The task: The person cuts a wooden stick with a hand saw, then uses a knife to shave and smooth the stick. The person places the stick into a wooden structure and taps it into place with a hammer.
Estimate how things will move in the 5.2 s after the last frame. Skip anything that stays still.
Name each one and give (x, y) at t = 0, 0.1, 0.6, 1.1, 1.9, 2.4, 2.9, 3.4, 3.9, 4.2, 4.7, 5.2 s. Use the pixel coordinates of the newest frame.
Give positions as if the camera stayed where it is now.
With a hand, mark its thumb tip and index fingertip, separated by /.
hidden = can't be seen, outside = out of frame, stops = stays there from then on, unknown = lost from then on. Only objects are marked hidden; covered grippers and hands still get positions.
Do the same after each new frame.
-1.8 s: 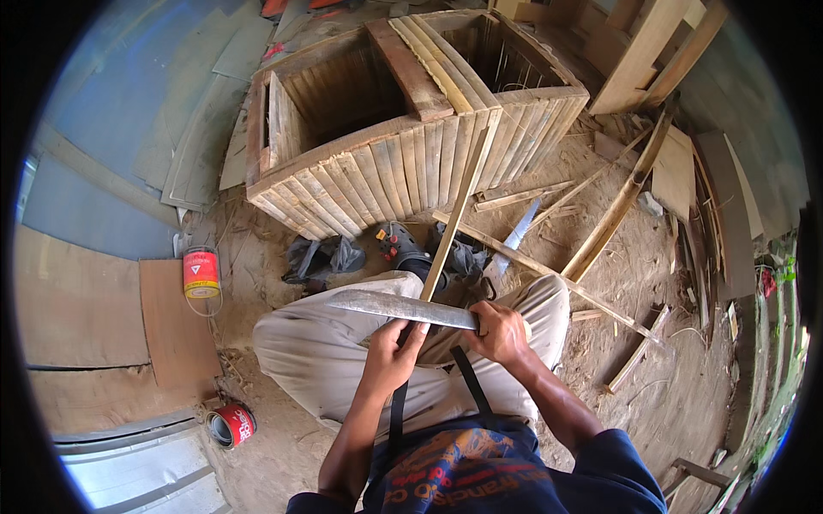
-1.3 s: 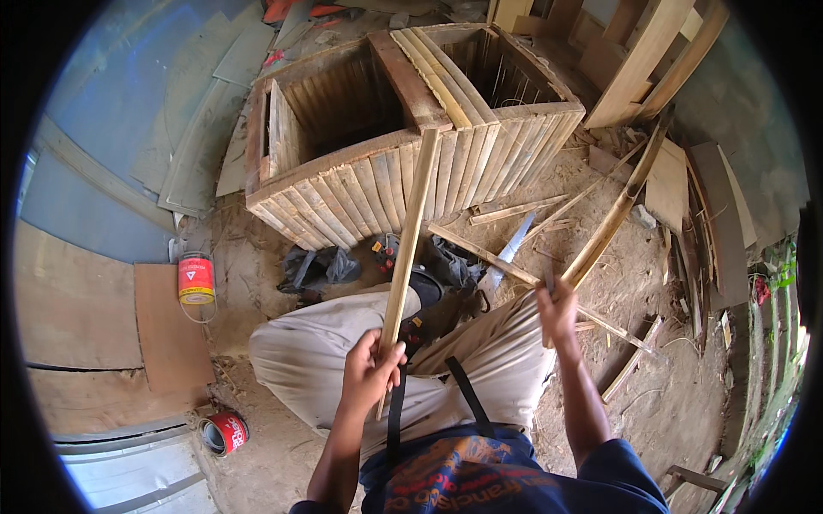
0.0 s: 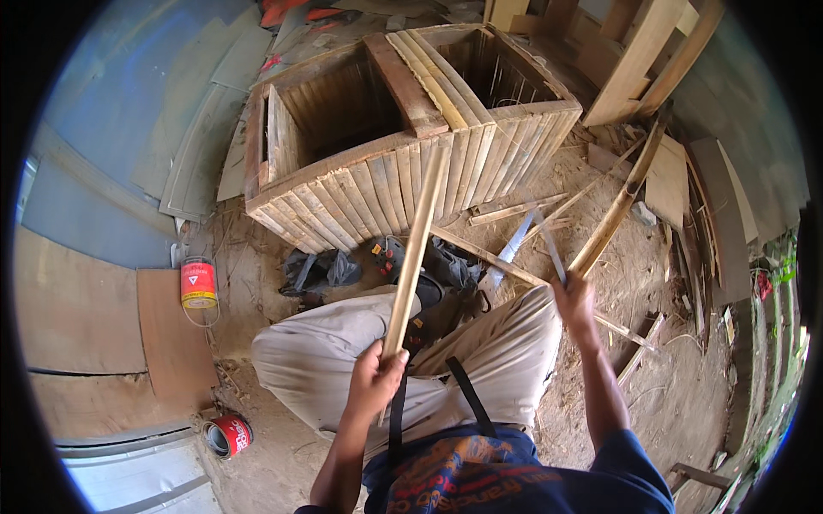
flat bamboo stick: (411, 270) (404, 270) (413, 257) (422, 255) (415, 279) (387, 290) (452, 291) (443, 285) (420, 284) (439, 276) (417, 297) (441, 299)
large knife with wooden handle: (558, 262) (487, 293) (477, 290) (462, 320) (488, 286) (575, 254) (509, 286) (513, 288) (558, 264) (470, 304) (570, 251) (512, 261)
left hand: (410, 355)/(404, 360) (408, 339)/(404, 345) (409, 349)/(400, 350) (413, 337)/(415, 342) (400, 360)/(394, 368) (387, 375)/(388, 385) (422, 371)/(409, 382) (411, 369)/(406, 381) (402, 366)/(406, 369) (415, 354)/(418, 354) (399, 375)/(402, 383) (411, 374)/(405, 381)
right hand: (553, 284)/(557, 284) (523, 318)/(529, 313) (523, 294)/(527, 294) (512, 327)/(516, 321) (520, 300)/(527, 290) (575, 277)/(578, 282) (542, 298)/(546, 292) (547, 307)/(551, 304) (558, 291)/(559, 295) (504, 320)/(512, 316) (570, 275)/(573, 281) (536, 293)/(544, 293)

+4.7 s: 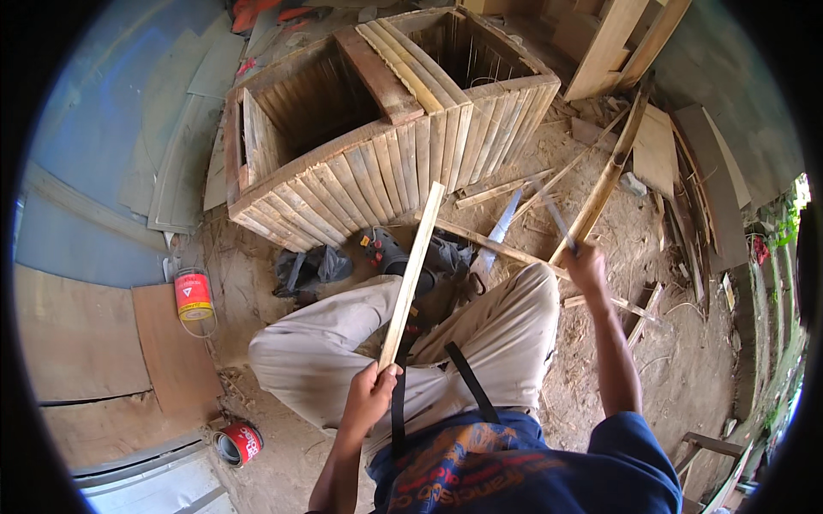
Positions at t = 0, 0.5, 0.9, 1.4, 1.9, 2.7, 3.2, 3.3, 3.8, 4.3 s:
flat bamboo stick: (408, 285) (433, 285) (431, 288) (423, 281) (363, 217) (325, 200) (384, 221) (401, 232) (400, 227) (405, 250)
large knife with wooden handle: (561, 226) (501, 241) (500, 232) (554, 229) (491, 224) (424, 272) (435, 271) (457, 234) (451, 303) (530, 246)
left hand: (397, 366)/(401, 373) (409, 364)/(404, 371) (404, 366)/(399, 375) (401, 361)/(403, 370) (371, 295)/(392, 296) (355, 272)/(375, 271) (378, 319)/(384, 312) (387, 331)/(393, 323) (383, 322)/(396, 319) (392, 342)/(400, 339)
right hand: (562, 251)/(566, 256) (530, 271)/(538, 271) (529, 264)/(536, 264) (553, 257)/(557, 257) (480, 268)/(469, 275) (417, 318)/(423, 318) (477, 282)/(484, 268) (493, 259)/(501, 250) (497, 304)/(499, 294) (528, 260)/(531, 257)

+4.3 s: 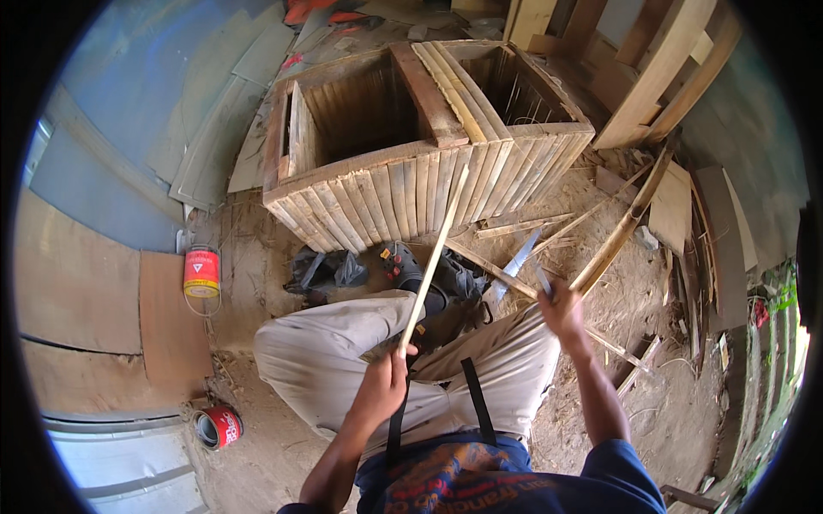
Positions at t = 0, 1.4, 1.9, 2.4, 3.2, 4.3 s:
flat bamboo stick: (431, 267) (457, 293) (440, 278) (443, 295) (458, 295) (377, 308)
large knife with wooden handle: (544, 283) (551, 245) (482, 288) (531, 262) (550, 254) (515, 292)
left hand: (403, 353)/(411, 351) (410, 376)/(412, 374) (407, 352)/(423, 362) (403, 370)/(418, 384) (399, 367)/(411, 393) (365, 304)/(379, 295)
right hand: (541, 296)/(544, 293) (559, 281)/(562, 281) (515, 312)/(521, 303) (543, 275)/(548, 278) (556, 286)/(557, 287) (501, 292)/(494, 300)

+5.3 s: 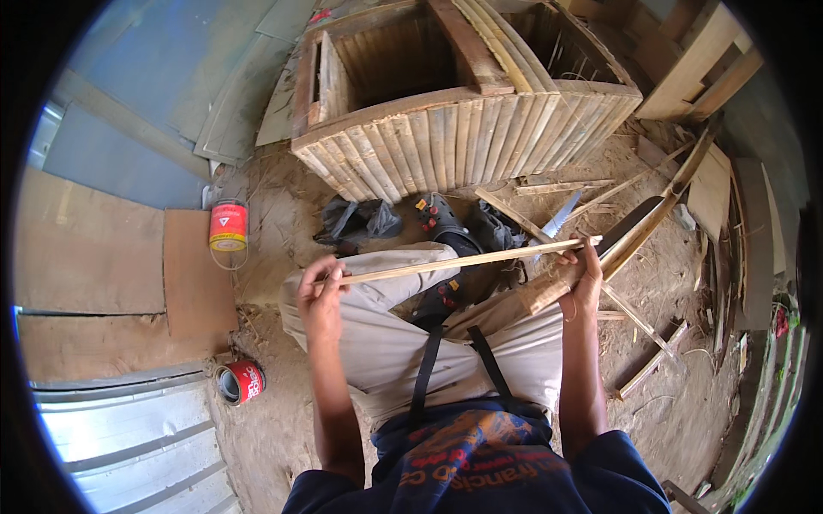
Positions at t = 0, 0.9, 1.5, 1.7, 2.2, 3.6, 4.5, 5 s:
flat bamboo stick: (457, 262) (486, 281) (450, 253) (445, 241) (466, 220) (477, 246) (485, 252) (461, 256)
large knife with wooden handle: (598, 251) (589, 246) (551, 267) (488, 295) (507, 278) (517, 278) (553, 244) (567, 239)
left hand: (337, 271)/(330, 257) (408, 327)/(386, 324) (441, 285)/(435, 306) (435, 279)/(427, 298) (442, 281)/(431, 290) (449, 301)/(437, 312) (454, 312)/(438, 322) (447, 304)/(441, 325)
right hand: (592, 240)/(582, 241) (573, 231)/(566, 240) (556, 270)/(547, 283) (521, 321)/(536, 310) (536, 299)/(551, 286) (549, 296)/(561, 288) (563, 281)/(577, 283) (575, 278)/(581, 287)

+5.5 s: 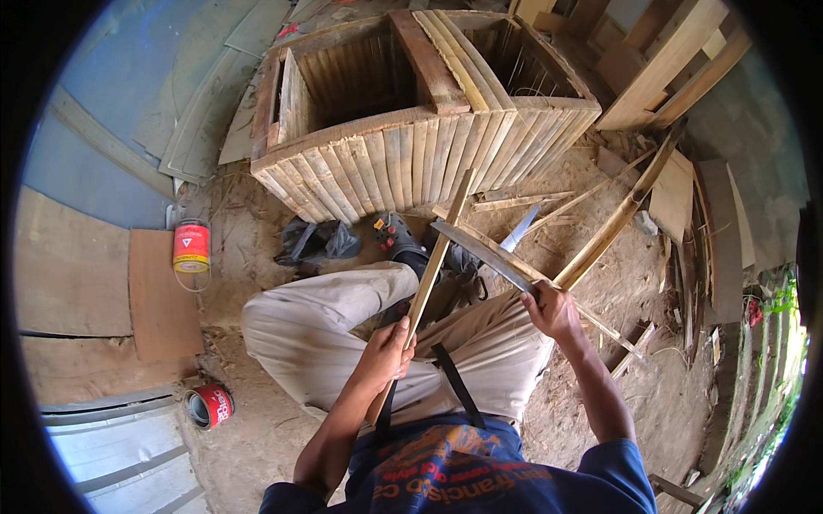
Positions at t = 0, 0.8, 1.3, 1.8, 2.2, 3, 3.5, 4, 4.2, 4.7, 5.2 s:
flat bamboo stick: (424, 289) (420, 278) (424, 286) (423, 290) (428, 288) (397, 271) (409, 286) (416, 284) (413, 287) (415, 300) (413, 283)
large knife with wooden handle: (498, 263) (551, 249) (462, 297) (478, 292) (475, 300) (510, 257) (446, 325) (449, 311) (448, 302) (494, 246) (572, 231)
left hand: (405, 317)/(410, 343) (395, 330)/(400, 350) (412, 337)/(414, 338) (410, 341)/(418, 336) (402, 351)/(413, 327) (376, 352)/(388, 321) (399, 328)/(410, 324) (400, 336)/(411, 336) (401, 337)/(411, 339) (403, 353)/(412, 355) (385, 343)/(404, 362)
right hand: (517, 299)/(528, 301) (551, 264)/(551, 281) (497, 312)/(505, 311) (504, 312)/(514, 307) (518, 294)/(523, 295) (539, 279)/(540, 294) (481, 343)/(494, 328) (476, 329)/(490, 308) (481, 321)/(494, 303) (505, 284)/(515, 276) (568, 245)/(554, 267)

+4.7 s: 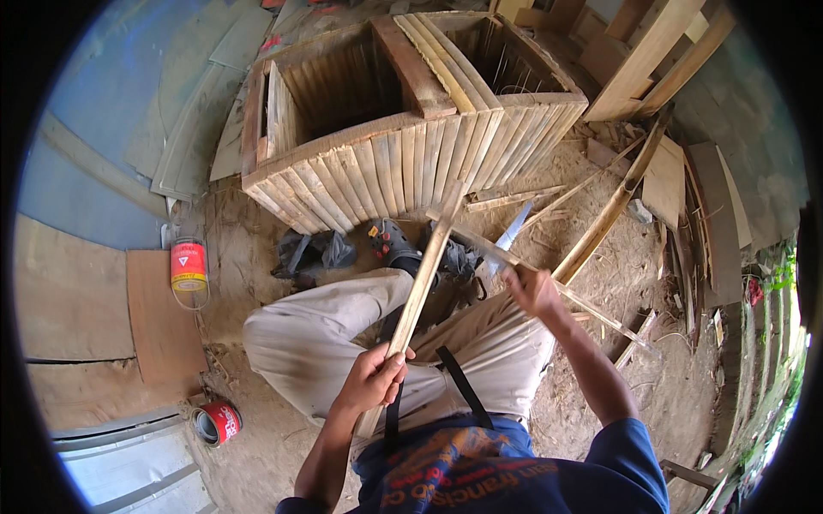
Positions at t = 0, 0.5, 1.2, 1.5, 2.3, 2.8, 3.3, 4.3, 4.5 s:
flat bamboo stick: (414, 306) (410, 289) (413, 289) (416, 286) (416, 292) (469, 303) (430, 279) (413, 274) (427, 272)
large knife with wooden handle: (489, 247) (566, 225) (491, 247) (470, 264) (522, 236) (560, 230) (489, 260) (551, 247) (539, 247)
left hand: (406, 359)/(415, 361) (387, 350)/(407, 368) (397, 333)/(406, 362) (401, 335)/(404, 364) (389, 343)/(397, 374) (401, 370)/(401, 400) (399, 345)/(395, 360) (394, 307)/(405, 334) (403, 303)/(418, 333)
right hand: (503, 284)/(512, 275) (563, 240)/(551, 263) (515, 279)/(518, 283) (502, 288)/(511, 284) (537, 268)/(542, 279) (562, 247)/(556, 266) (504, 298)/(516, 294) (550, 265)/(558, 272) (542, 256)/(552, 255)

